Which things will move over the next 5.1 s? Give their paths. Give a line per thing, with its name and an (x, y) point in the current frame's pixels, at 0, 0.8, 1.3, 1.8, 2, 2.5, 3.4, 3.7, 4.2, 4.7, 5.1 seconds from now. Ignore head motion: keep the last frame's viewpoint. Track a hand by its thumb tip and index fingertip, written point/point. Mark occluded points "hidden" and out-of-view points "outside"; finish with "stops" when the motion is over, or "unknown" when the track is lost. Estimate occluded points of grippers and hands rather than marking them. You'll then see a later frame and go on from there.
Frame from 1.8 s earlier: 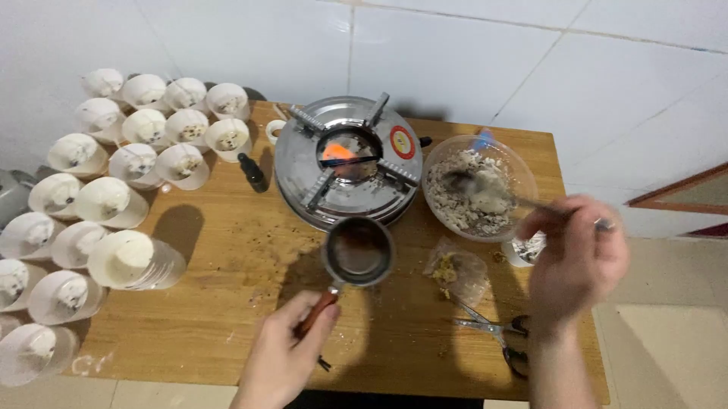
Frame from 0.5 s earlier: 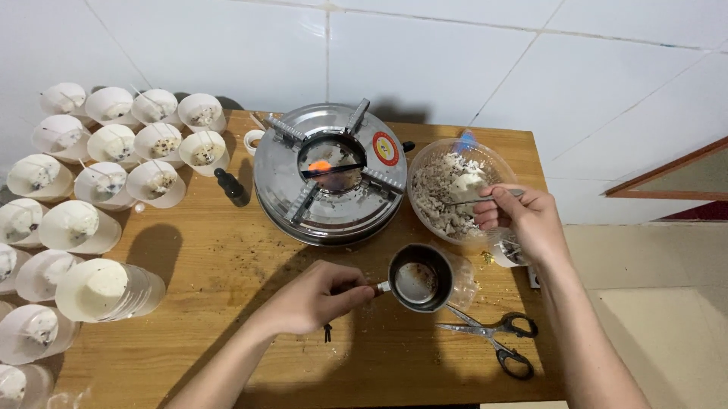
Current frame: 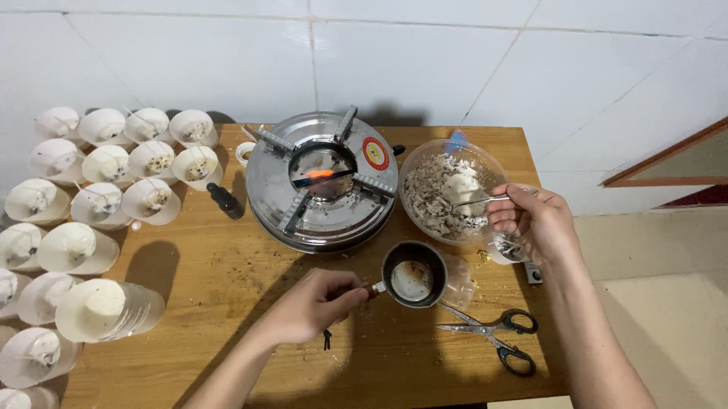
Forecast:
long metal spoon: (480, 201) (447, 270) (487, 244) (459, 208) (465, 211) (489, 209) (502, 205) (507, 198) (496, 198) (513, 196) (496, 240)
left hand: (370, 290)/(348, 313) (372, 293)/(358, 315) (373, 297)/(360, 320) (375, 304)/(352, 321) (376, 304)/(344, 322) (371, 296)/(353, 319) stops
right hand: (508, 191)/(492, 192) (478, 289)/(462, 281) (529, 252)/(510, 246) (481, 206)/(463, 207) (489, 203)/(471, 210) (526, 206)/(512, 209) (525, 206)/(512, 206) (527, 198)/(519, 195) (520, 190)/(505, 194) (547, 189)/(531, 195) (541, 230)/(527, 245)

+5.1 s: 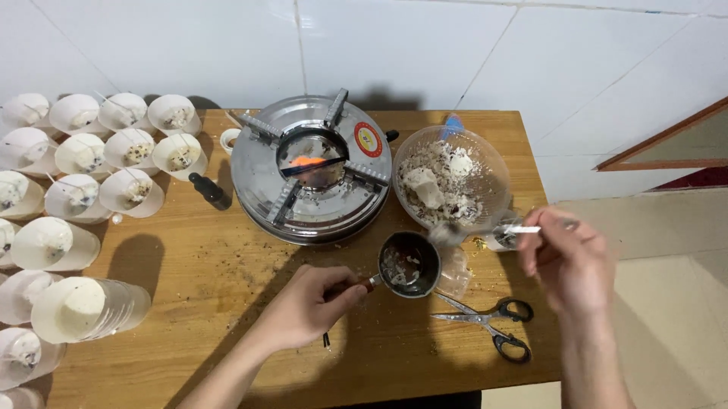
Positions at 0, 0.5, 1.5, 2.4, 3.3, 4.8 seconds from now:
small metal pot with wooden handle: (408, 265) (413, 267) (269, 297) (216, 272) (210, 260) (215, 271)
long metal spoon: (497, 231) (446, 274) (168, 311) stops
black dropper cap: (197, 181) (197, 181) (197, 181) (184, 171) (199, 239) (202, 177)
left hand: (363, 287)/(354, 308) (367, 291)/(356, 312) (236, 357)/(246, 377) (199, 329)/(197, 365) (197, 322)/(202, 354) (198, 334)/(201, 368)
right hand: (541, 217)/(526, 232) (474, 286)/(460, 283) (324, 254)/(304, 252) (175, 181)/(176, 158) (183, 247)/(195, 253) (211, 222)/(207, 196)

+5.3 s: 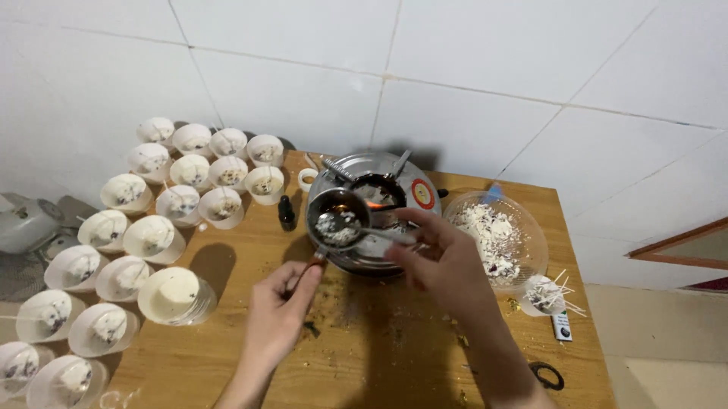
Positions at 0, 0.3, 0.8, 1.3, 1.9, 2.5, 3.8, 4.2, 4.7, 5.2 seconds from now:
small metal pot with wooden handle: (338, 220) (381, 181) (378, 191) (379, 196) (376, 193) stops
long metal spoon: (379, 233) (414, 173) (417, 172) (413, 177) (405, 186) (410, 184) (422, 182) (414, 189) stops
left hand: (317, 270)/(323, 291) (351, 224)/(359, 234) (356, 234)/(347, 225) (356, 242)/(354, 231) (355, 239)/(354, 230) (352, 240)/(349, 227) stops
right hand: (387, 256)/(395, 216) (426, 180)/(415, 168) (432, 182)/(421, 183) (426, 183)/(413, 186) (417, 189)/(403, 193) (423, 184)/(411, 185) (428, 184)/(416, 189) (422, 191)/(410, 196) (412, 196)/(405, 198) (413, 193)/(407, 197)

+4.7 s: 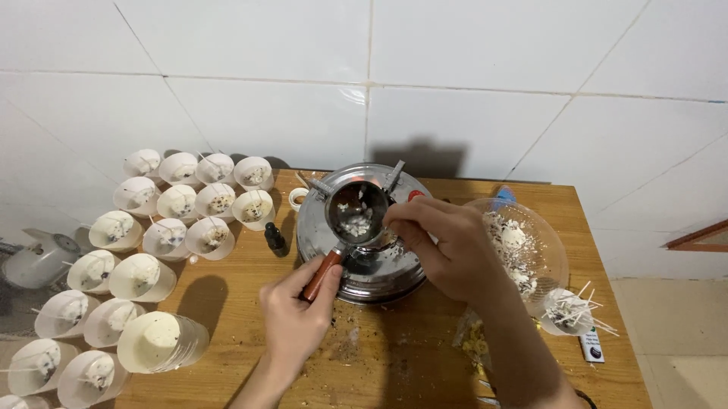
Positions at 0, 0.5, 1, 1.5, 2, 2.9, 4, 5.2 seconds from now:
right hand: (395, 222)/(387, 224) (396, 218)/(389, 222) (403, 217)/(393, 223) (407, 209)/(397, 208) (402, 214)/(387, 215) (406, 210)/(392, 210) (407, 213)/(394, 217) (417, 215)/(403, 220)

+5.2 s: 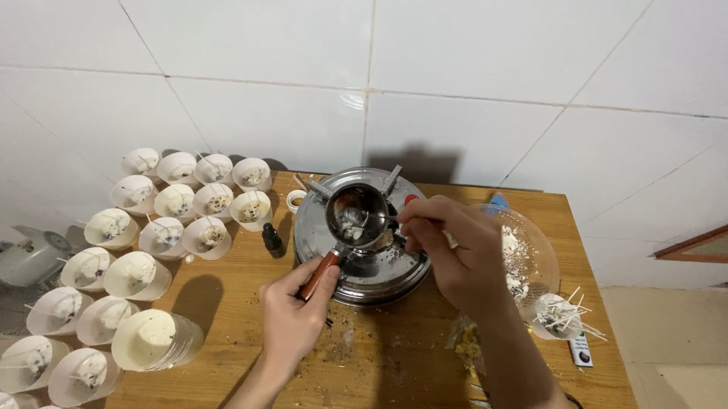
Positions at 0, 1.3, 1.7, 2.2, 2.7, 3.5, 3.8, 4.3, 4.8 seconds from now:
small metal pot with wooden handle: (357, 216) (361, 181) (360, 190) (372, 193) stops
long metal spoon: (390, 220) (405, 182) (399, 192) (387, 194) (391, 210) (393, 211) (380, 210) (392, 215) (402, 199)
left hand: (336, 273)/(328, 256) (320, 213)/(322, 222) (318, 217)/(315, 230) (326, 216)/(326, 228) stops
right hand: (414, 217)/(401, 222) (439, 197)/(423, 197) (437, 193)/(421, 194) (412, 197)/(397, 200) (412, 199)/(400, 206) (416, 202)/(399, 205) (402, 205)/(389, 209) (417, 206)/(402, 213) (429, 194)/(412, 201)

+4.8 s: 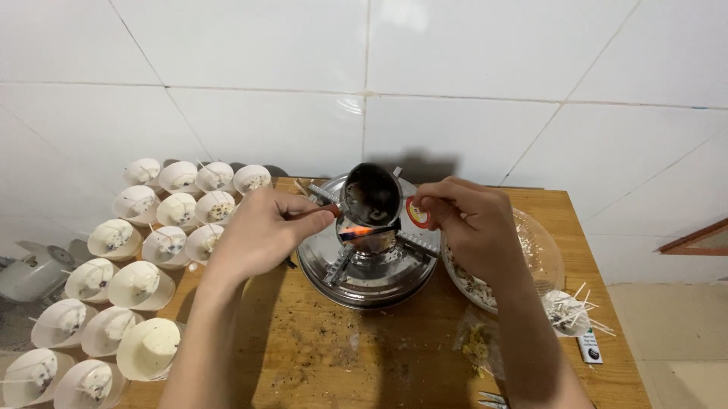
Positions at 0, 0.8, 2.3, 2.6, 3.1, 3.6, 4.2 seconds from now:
small metal pot with wooden handle: (371, 195) (373, 196) (370, 194) (365, 185) (355, 182) (359, 186) (360, 186)
long metal spoon: (404, 199) (390, 207) (402, 194) (401, 189) (395, 189) (396, 190) (400, 184)
left hand: (327, 223)/(332, 229) (333, 226)/(335, 234) (334, 223)/(336, 227) (325, 221)/(325, 221) (314, 217)/(318, 221) (325, 228)/(323, 222) (322, 222)/(323, 218)
right hand: (430, 193)/(413, 201) (410, 204)/(396, 211) (425, 189)/(412, 195) (431, 185)/(414, 192) (433, 180)/(416, 182) (423, 185)/(408, 193) (437, 175)/(416, 183)

